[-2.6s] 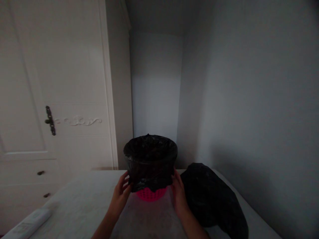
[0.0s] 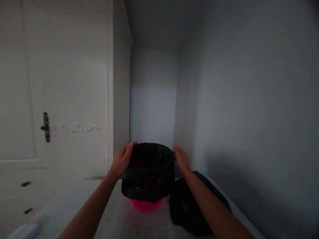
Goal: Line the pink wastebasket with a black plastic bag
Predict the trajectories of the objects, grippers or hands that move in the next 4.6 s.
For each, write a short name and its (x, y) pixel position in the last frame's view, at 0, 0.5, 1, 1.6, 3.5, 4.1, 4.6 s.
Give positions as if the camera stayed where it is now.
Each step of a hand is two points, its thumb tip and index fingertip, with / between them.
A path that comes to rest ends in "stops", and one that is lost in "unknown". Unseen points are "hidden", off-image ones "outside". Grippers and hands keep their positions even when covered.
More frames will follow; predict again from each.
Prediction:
left hand: (133, 145)/(138, 147) (120, 180)/(124, 174) (124, 182)/(129, 176) (124, 182)/(130, 175) (119, 184)/(125, 175) (120, 182)/(123, 175) (123, 154)/(126, 160)
right hand: (172, 147)/(170, 146) (176, 181)/(171, 173) unknown

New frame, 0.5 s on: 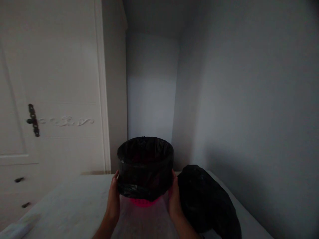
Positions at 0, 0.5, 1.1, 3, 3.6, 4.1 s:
pink perforated wastebasket: (145, 183) (145, 184) (145, 183) (143, 184) (135, 190) (135, 190)
left hand: (115, 177)/(119, 170) (120, 179)/(125, 172) (119, 179)/(126, 172) (112, 181)/(120, 172) (113, 180)/(118, 172) (116, 150)/(120, 156)

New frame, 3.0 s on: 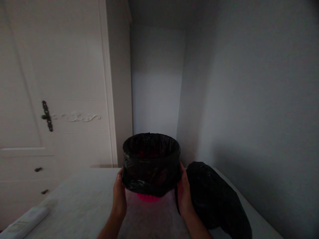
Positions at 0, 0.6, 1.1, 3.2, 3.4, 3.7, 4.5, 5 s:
pink perforated wastebasket: (150, 178) (138, 185) stops
black plastic bag: (151, 165) (152, 164) (152, 165) (163, 133) (163, 135) (157, 138) (130, 129) (67, 167)
left hand: (120, 174)/(126, 165) (121, 172)/(125, 165) (123, 144)/(127, 150) (134, 117)/(134, 115) (135, 120)/(133, 119) (129, 123)/(127, 125) (84, 115)/(83, 116) outside
right hand: (184, 173)/(180, 162) (189, 163)/(181, 156) (178, 140)/(179, 146) unknown

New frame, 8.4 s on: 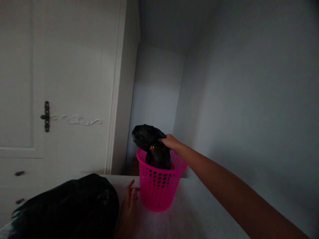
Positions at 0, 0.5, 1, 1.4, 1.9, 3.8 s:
pink perforated wastebasket: (159, 179) (159, 179) (159, 179) (159, 179) (159, 179) (161, 190)
black plastic bag: (155, 147) (167, 147) (175, 149) (167, 149) (168, 180) (167, 175)
left hand: (133, 189)/(134, 181) (136, 167)/(135, 162) (151, 134)/(151, 139) (150, 130)/(151, 134) (159, 185)/(163, 179) (135, 158)/(136, 161)
right hand: (158, 139)/(158, 139) (178, 138)/(176, 141) (188, 143)/(189, 149) (170, 155)/(173, 155) (177, 142)/(176, 142) unknown

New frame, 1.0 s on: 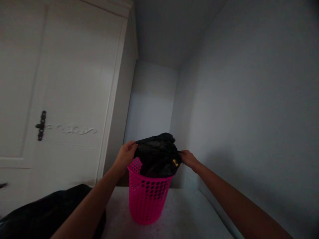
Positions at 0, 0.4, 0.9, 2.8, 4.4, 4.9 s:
pink perforated wastebasket: (149, 192) (149, 192) (149, 192) (148, 198) (145, 192) (147, 193)
black plastic bag: (157, 157) (147, 156) (144, 181) (150, 186) (146, 182) (147, 183)
left hand: (140, 143)/(141, 147) (137, 139)/(139, 143) (140, 189)/(146, 184) (125, 166)/(126, 170) (121, 185)/(128, 183) unknown
right hand: (177, 151)/(177, 157) (159, 163)/(162, 163) (166, 150)/(165, 151) unknown

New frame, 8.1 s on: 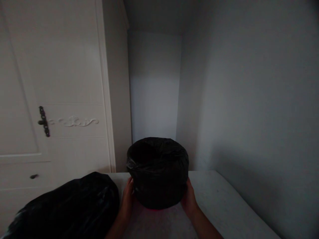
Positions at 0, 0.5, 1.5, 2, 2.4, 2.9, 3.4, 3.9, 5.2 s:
black plastic bag: (158, 173) (158, 173) (157, 173) (157, 173) (156, 172) (156, 168) (157, 160) (155, 160) (152, 159)
right hand: (185, 172)/(177, 170) (185, 173)/(176, 170) (185, 173)/(176, 170) (185, 172)/(176, 170) (182, 174)/(178, 173) (187, 169)/(183, 169) (194, 163)/(192, 153) (186, 161)/(184, 150) (187, 163)/(186, 156)

